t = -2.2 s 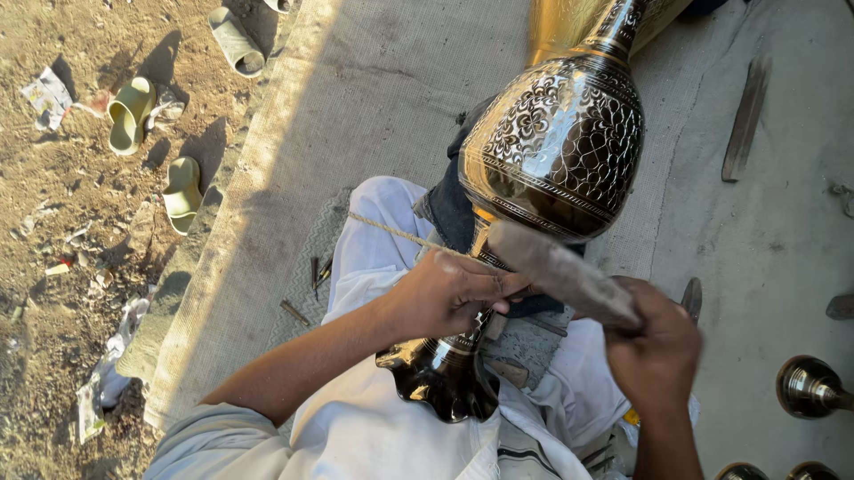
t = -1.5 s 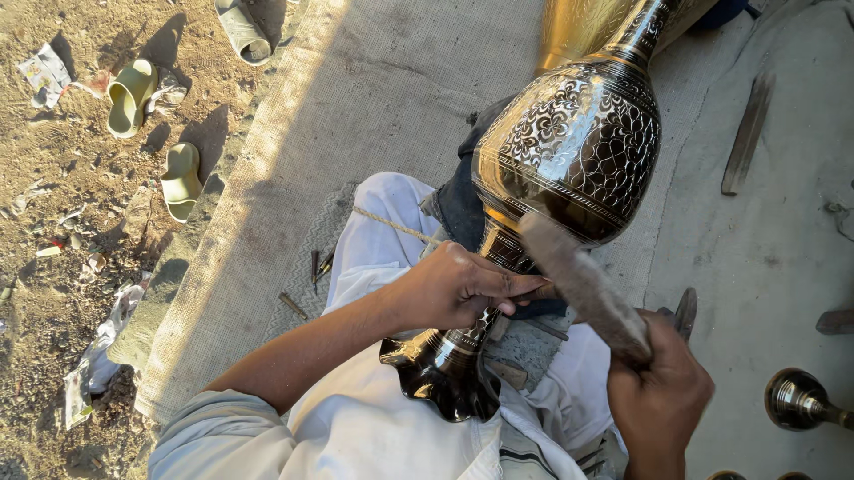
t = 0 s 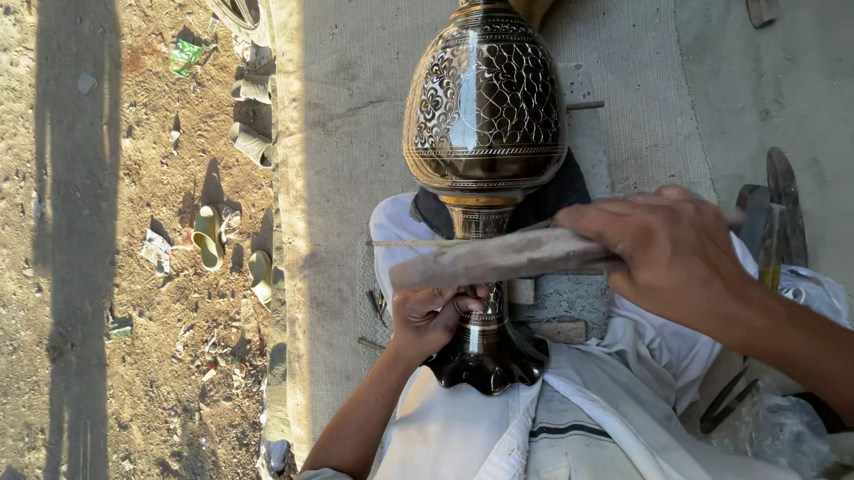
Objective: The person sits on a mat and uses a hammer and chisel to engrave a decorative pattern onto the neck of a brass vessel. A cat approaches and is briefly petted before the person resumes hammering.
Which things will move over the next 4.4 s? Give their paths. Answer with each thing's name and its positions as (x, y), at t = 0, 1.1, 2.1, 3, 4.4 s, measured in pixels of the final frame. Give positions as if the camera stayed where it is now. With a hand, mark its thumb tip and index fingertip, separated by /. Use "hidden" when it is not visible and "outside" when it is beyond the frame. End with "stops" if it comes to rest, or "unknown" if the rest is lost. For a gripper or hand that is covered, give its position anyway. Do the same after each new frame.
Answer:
wooden mallet stick: (554, 251) (557, 254) (572, 264) (605, 251) (641, 145)
left hand: (462, 288)/(475, 279) (474, 301)/(476, 284) (479, 304)/(476, 285) (479, 294)/(491, 281) (484, 287)/(497, 261)
right hand: (604, 255)/(560, 220) (618, 271)/(580, 225) (621, 277)/(593, 241) (662, 268)/(639, 240) (584, 225)/(585, 200)

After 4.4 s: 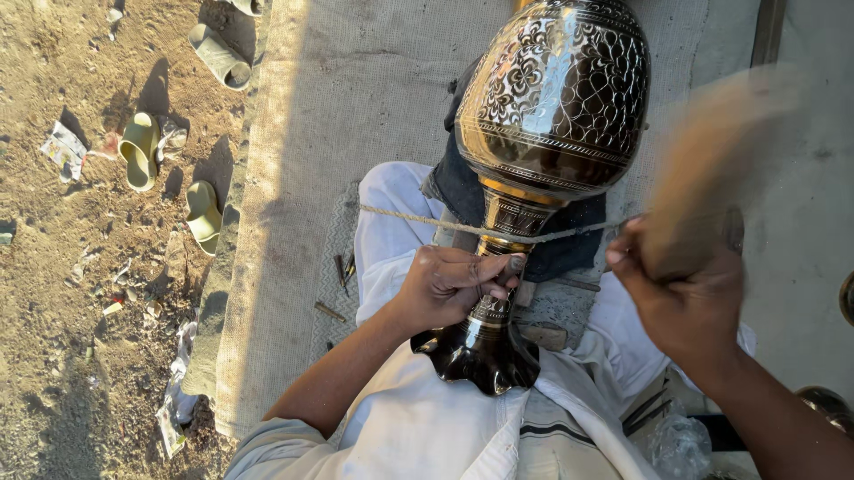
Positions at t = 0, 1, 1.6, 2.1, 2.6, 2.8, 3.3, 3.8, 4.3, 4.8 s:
wooden mallet stick: (705, 180) (582, 274) (617, 317) (661, 250) (647, 151) (580, 207) (589, 226) (600, 228) (601, 218) (599, 224)
small metal chisel: (510, 269) hidden hidden (470, 241) (483, 246) (485, 245) (491, 260) (494, 255) (500, 248) (505, 247)
left hand: (486, 280)/(516, 259) (470, 275)/(487, 266) (458, 289)/(475, 287) (479, 264)/(480, 229) (485, 261)/(493, 231) (492, 264)/(498, 241) (489, 262)/(500, 247) (495, 264)/(508, 241) stops
right hand: (618, 244)/(630, 220) (630, 306)/(610, 251) (659, 351)/(658, 300) (600, 306)/(624, 288) (639, 230)/(646, 192) (635, 239)/(622, 193) (653, 242)/(633, 207) (670, 247)/(636, 212) (670, 248)/(649, 208) (686, 254)/(658, 218)

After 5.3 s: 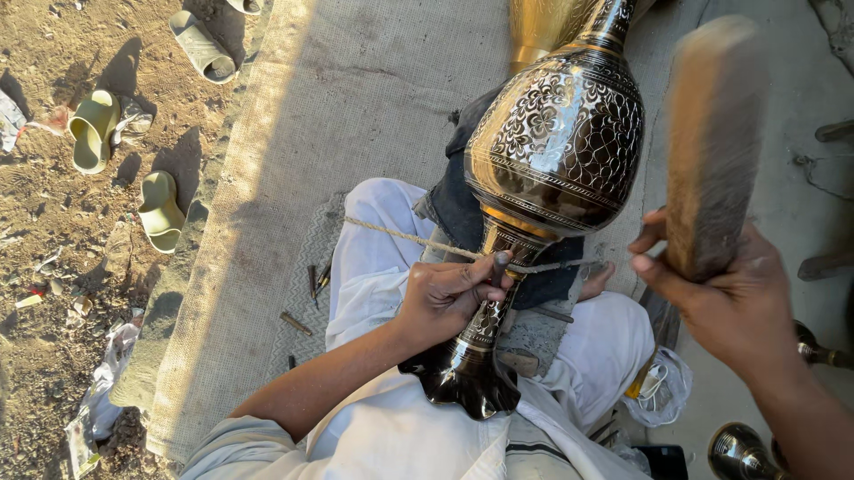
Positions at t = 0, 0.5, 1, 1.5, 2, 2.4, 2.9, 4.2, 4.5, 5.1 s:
wooden mallet stick: (713, 153) (598, 236) (581, 264) (584, 272) (541, 250) (560, 270) (540, 264) (586, 271) (611, 275) (570, 293)
small metal chisel: (499, 267) (500, 277) (487, 278) (474, 279) (461, 279) (462, 286) (460, 284) (469, 278) (475, 295) hidden
left hand: (488, 278)/(509, 256) (491, 294)/(509, 260) (473, 296)/(498, 281) (466, 293)/(484, 280) (462, 290)/(482, 275) (458, 291)/(480, 278) (463, 291)/(482, 290) (472, 296)/(486, 260) (467, 304)/(492, 280) (447, 296)/(459, 288)
right hand: (636, 260)/(648, 227) (676, 286)/(662, 237) (616, 280)/(618, 244) (618, 294)/(609, 247) (611, 294)/(598, 249) (608, 300)/(592, 254) (604, 299)/(589, 260) (631, 293)/(615, 259) (640, 293)/(636, 257) (597, 298)/(588, 266)

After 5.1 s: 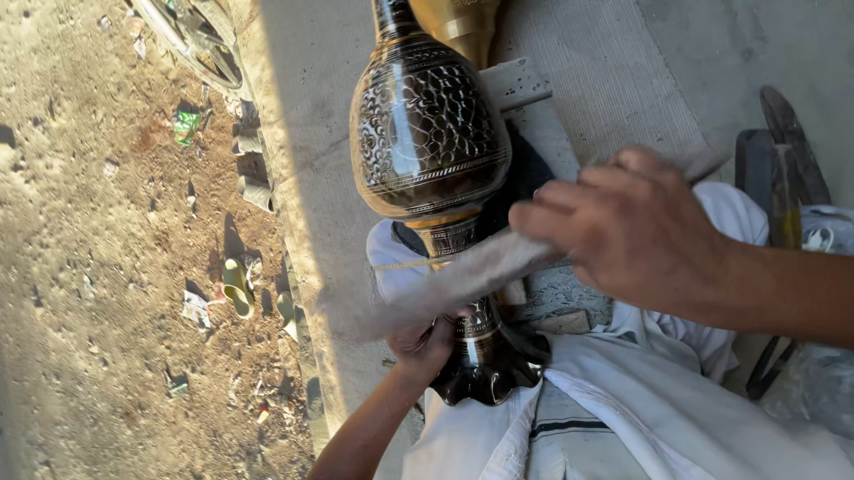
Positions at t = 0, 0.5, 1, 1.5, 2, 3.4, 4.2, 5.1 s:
wooden mallet stick: (527, 251) (534, 254) (496, 261) (567, 253) (557, 264) (439, 255) (556, 224) (591, 273)
small metal chisel: hidden hidden hidden hidden hidden hidden (412, 270) (520, 295)
left hand: (455, 300)/(455, 289) (445, 308)/(453, 303) (449, 309)/(449, 305) (442, 312)/(447, 312) (437, 316)/(437, 310) (454, 310)/(454, 305) (440, 299)/(424, 275) (486, 313)/(532, 282)
right hand: (562, 238)/(526, 217) (576, 244)/(532, 220) (572, 246)/(531, 224) (572, 248)/(539, 224) (584, 264)/(556, 234) (594, 255)/(558, 211) (620, 258)/(616, 215) (621, 308)/(629, 274)

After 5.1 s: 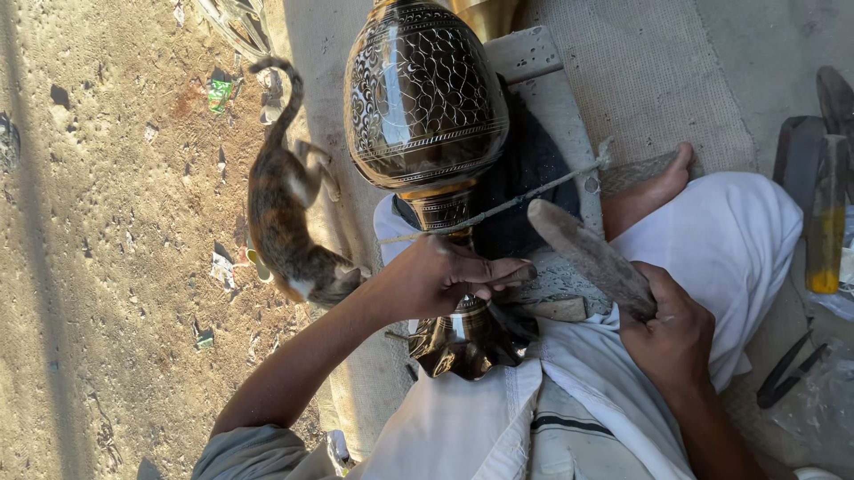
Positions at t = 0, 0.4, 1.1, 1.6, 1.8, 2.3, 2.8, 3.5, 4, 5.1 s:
wooden mallet stick: (595, 260) (632, 242) (585, 314) (628, 324) (589, 309) (599, 268) (604, 280) (586, 287) (613, 293) (633, 295)
small metal chisel: (512, 276) (501, 272) (510, 302) (521, 304) (520, 303) (508, 280) (504, 276) (504, 276) (505, 274) (511, 279)
left hand: (478, 292)/(525, 263) (490, 293)/(516, 254) (491, 305)/(500, 302) (489, 306)/(516, 299) (484, 306)/(508, 298) (481, 299)/(517, 271) (460, 294)/(509, 270) (481, 294)/(513, 265) (480, 292)/(516, 263) (472, 294)/(515, 269)
right hand: (623, 299)/(635, 264) (608, 300)/(630, 276) (610, 306)/(619, 285) (597, 299)/(614, 293) (599, 303)/(605, 294) (610, 298)/(628, 271) (608, 307)/(617, 284) (617, 320)/(623, 290) (618, 316)/(628, 298) (620, 327)/(628, 300)

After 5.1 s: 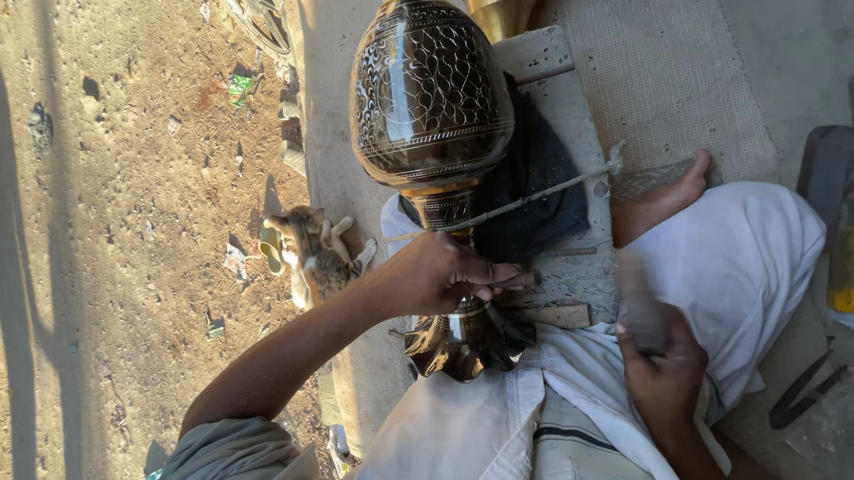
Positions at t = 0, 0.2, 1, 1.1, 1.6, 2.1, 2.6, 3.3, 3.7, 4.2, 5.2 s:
wooden mallet stick: (640, 304) (691, 314) (665, 159) (604, 172) (571, 201) (583, 244) (595, 218) (595, 219) (592, 223) (603, 233) (556, 199)
small metal chisel: (514, 281) (522, 283) (470, 271) (476, 275) (477, 273) (483, 267) (489, 262) (487, 268) (490, 266) (492, 267) (478, 262)
left hand: (474, 295)/(518, 271) (476, 297)/(527, 278) (475, 287)/(467, 254) (478, 291)/(470, 255) (480, 293)/(471, 259) (483, 287)/(477, 266) (474, 287)/(482, 254) (476, 289)/(480, 256) (472, 289)/(481, 254) (470, 292)/(485, 264) (481, 284)/(468, 249)
right hand: (626, 336)/(636, 308) (633, 332)/(653, 308) (601, 264)/(642, 215) (594, 246)/(623, 197) (632, 236)/(595, 192) (663, 242)/(624, 198) (641, 235)/(633, 196) (638, 243)/(616, 205) (624, 243)/(621, 215) (654, 255)/(630, 218) (633, 207)/(590, 176)

